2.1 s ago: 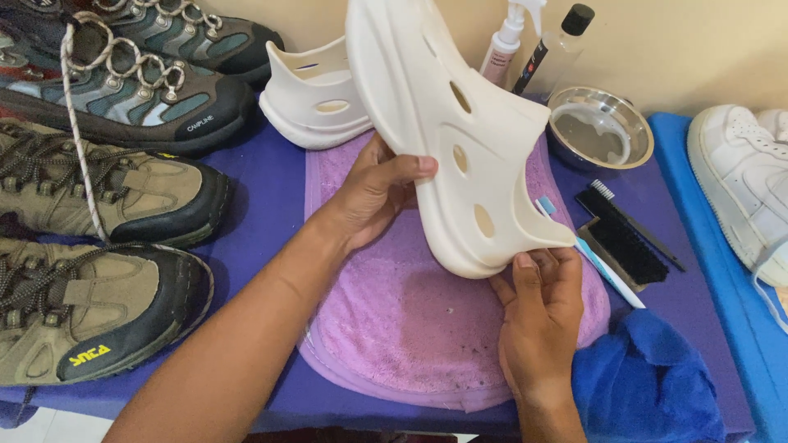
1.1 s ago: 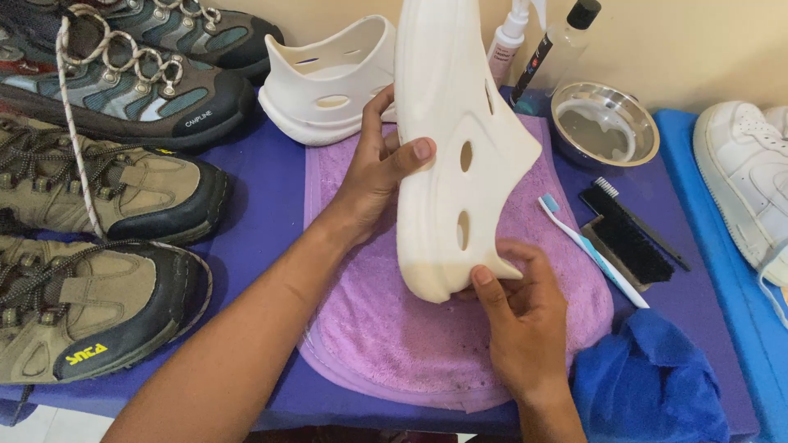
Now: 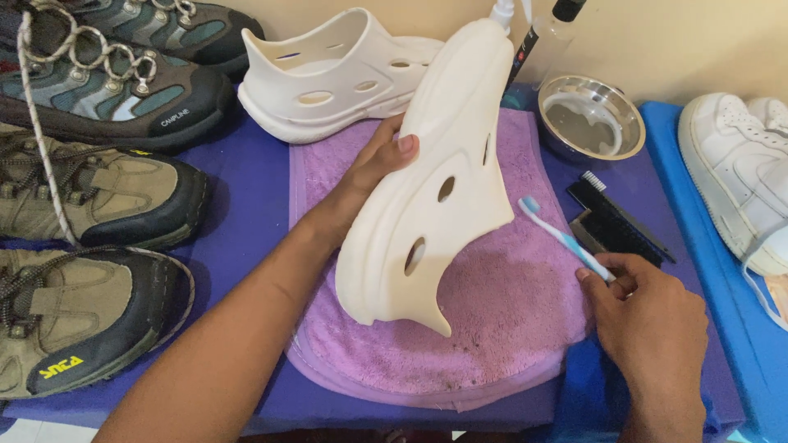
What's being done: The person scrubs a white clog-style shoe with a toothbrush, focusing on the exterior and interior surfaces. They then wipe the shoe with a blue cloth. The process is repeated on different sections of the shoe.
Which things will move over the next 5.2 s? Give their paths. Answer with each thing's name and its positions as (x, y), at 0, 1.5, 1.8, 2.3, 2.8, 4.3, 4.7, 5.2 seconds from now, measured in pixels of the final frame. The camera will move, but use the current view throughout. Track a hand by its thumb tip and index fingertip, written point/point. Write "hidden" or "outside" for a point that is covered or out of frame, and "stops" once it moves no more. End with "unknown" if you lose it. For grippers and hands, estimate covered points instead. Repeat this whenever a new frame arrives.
white clog shoe: (433, 182) (420, 179) (417, 175) (424, 175) (428, 172) (455, 202) (460, 215) (463, 214)
white and blue toothbrush: (570, 244) (578, 174) (574, 181) (562, 192) (594, 200) (552, 241) (540, 251) (558, 237)
left hand: (412, 142)/(429, 117) (392, 130)/(447, 147) (392, 138)/(443, 149) (371, 165)/(410, 164) (407, 151)/(445, 140) (428, 159)/(468, 165) (433, 167)/(452, 193) (438, 172)/(467, 136)
right hand: (584, 274)/(596, 262) (577, 187)/(603, 176) (568, 198)/(593, 190) (563, 201)/(579, 193) (559, 217)/(562, 196) (531, 258)/(564, 234) (524, 266)/(561, 236) (558, 258)/(562, 227)

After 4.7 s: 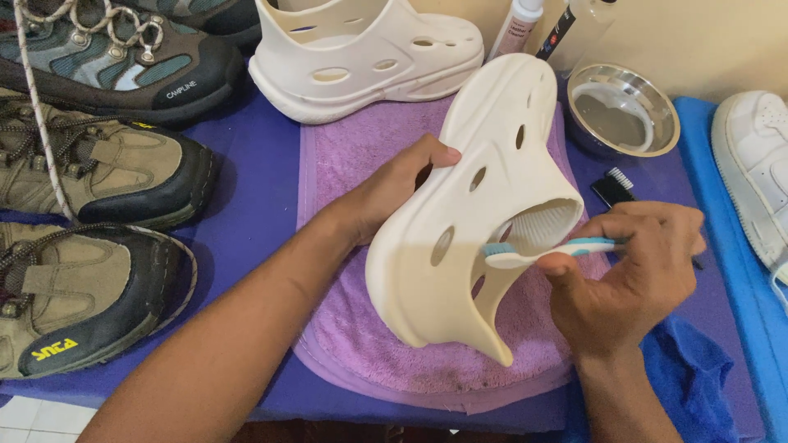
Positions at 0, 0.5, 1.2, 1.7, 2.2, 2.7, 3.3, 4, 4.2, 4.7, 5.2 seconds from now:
white clog shoe: (478, 207) (483, 205) (461, 205) (462, 205) (462, 206) (466, 205) (465, 211) (466, 209) stops
white and blue toothbrush: (569, 250) (591, 235) (561, 199) (580, 202) (572, 201) (620, 191) (568, 206) (553, 224) (546, 233) (581, 210) (616, 196)
left hand: (452, 153)/(470, 182) (459, 159)/(493, 120) (480, 169)/(505, 133) (481, 170)/(506, 133) (480, 169)/(504, 136) (483, 172)/(506, 139) (485, 175)/(507, 141) stops
right hand: (549, 265)/(588, 234) (592, 259)/(591, 224) (493, 212)/(576, 187) (497, 192)/(595, 196) (504, 191)/(587, 190) (551, 160)/(634, 184) (504, 187)/(584, 193) (487, 224)/(562, 210) (484, 256)/(552, 219) (500, 219)/(586, 204) (528, 183)/(610, 190)

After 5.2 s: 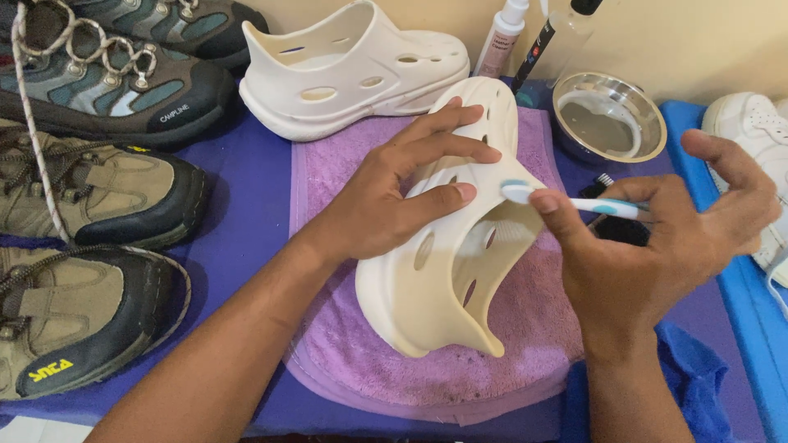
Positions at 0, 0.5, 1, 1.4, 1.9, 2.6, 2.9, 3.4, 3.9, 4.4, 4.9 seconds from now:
white and blue toothbrush: (597, 206) (554, 223) (552, 222) (585, 206) (572, 217) (558, 226) (579, 214) (528, 248) (586, 206) (603, 207) (583, 209)
left hand: (472, 191)/(493, 157) (473, 191)/(495, 157) (473, 193)/(494, 158) (470, 192)/(491, 158) (468, 188)/(490, 156) (469, 191)/(492, 157) (471, 189)/(494, 158) (471, 192)/(495, 157) (463, 187)/(485, 155) (431, 196)/(487, 142) (439, 191)/(476, 164)
right hand: (512, 194)/(592, 200) (481, 219)/(564, 208) (480, 229)/(561, 214) (504, 202)/(584, 205) (500, 210)/(584, 203) (488, 223)/(570, 209) (498, 215)/(579, 204) (466, 267)/(535, 234) (522, 193)/(588, 199) (556, 188)/(594, 201) (528, 204)/(580, 203)

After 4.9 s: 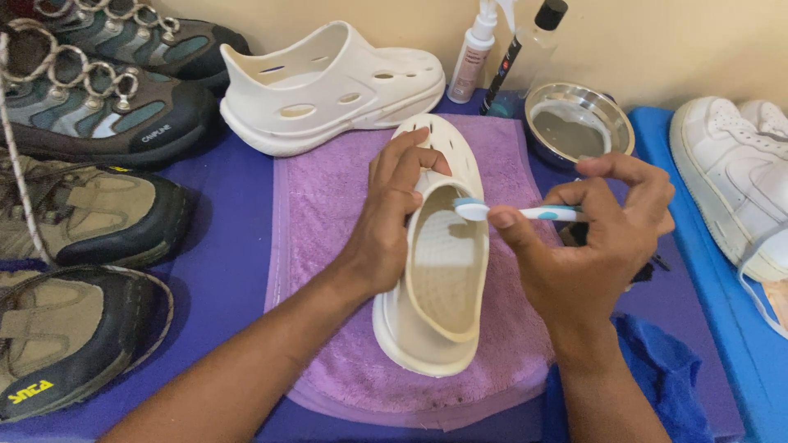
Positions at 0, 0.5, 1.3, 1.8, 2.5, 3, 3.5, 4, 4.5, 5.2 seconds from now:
white and blue toothbrush: (547, 213) (512, 205) (507, 204) (523, 205) (482, 221) (483, 246) (513, 245) (550, 253) (562, 226) (558, 223)
right hand: (493, 210)/(545, 207) (437, 210)/(517, 202) (442, 202)/(524, 197) (458, 183)/(541, 196) (422, 225)/(503, 209) (421, 268)/(489, 244) (470, 269)/(516, 242) (504, 268)/(548, 246) (498, 235)/(574, 220) (505, 230)/(579, 212)

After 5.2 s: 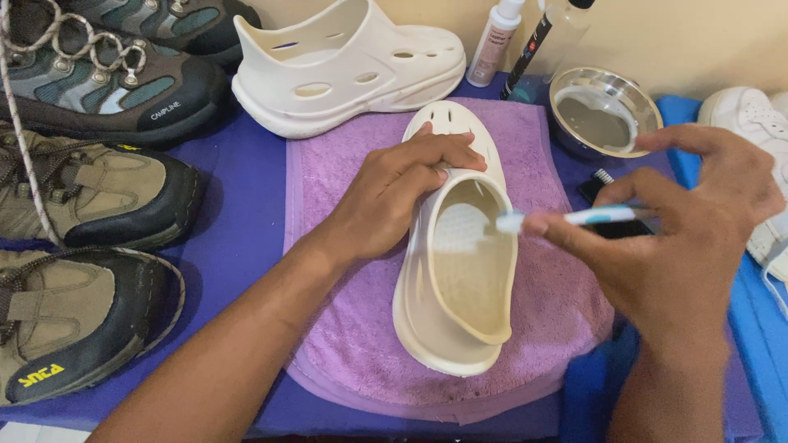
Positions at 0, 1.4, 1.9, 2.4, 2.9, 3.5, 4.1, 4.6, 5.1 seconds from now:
white and blue toothbrush: (589, 215) (588, 240) (590, 246) (575, 223) (542, 195) (556, 283) (575, 324) (601, 314) (599, 312)
right hand: (531, 222)/(612, 205) (536, 250)/(588, 228) (540, 266)/(590, 242) (520, 232)/(579, 215) (457, 211)/(548, 190) (515, 304)/(544, 292) (525, 345)/(579, 326) (534, 333)/(592, 316) (531, 328)/(594, 324)

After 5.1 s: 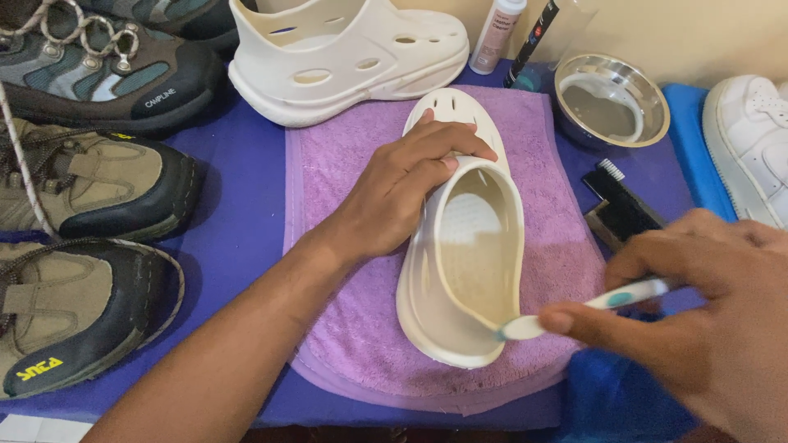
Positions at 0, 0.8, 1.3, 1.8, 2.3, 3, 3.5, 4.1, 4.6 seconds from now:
white clog shoe: (462, 226) (460, 225) (463, 227) (453, 220) (457, 218) (459, 221) (465, 213) (447, 203) (443, 205)
white and blue toothbrush: (606, 300) (600, 304) (641, 319) (618, 316) (651, 299) (643, 302) (635, 292) (676, 266) (587, 243)
left hand: (448, 162)/(491, 164) (448, 161)/(490, 163) (460, 156)/(478, 158) (467, 141)/(436, 153) (481, 143)/(433, 154) (489, 144)/(437, 156) (489, 148)/(437, 163) (468, 135)/(421, 145) (424, 120)/(415, 150)
right hand: (536, 317)/(600, 312) (539, 313)/(598, 306) (619, 318)/(620, 319) (578, 313)/(624, 315) (574, 270)/(653, 289) (562, 276)/(644, 287) (552, 264)/(635, 280) (671, 276)/(672, 273) (649, 270)/(635, 251)

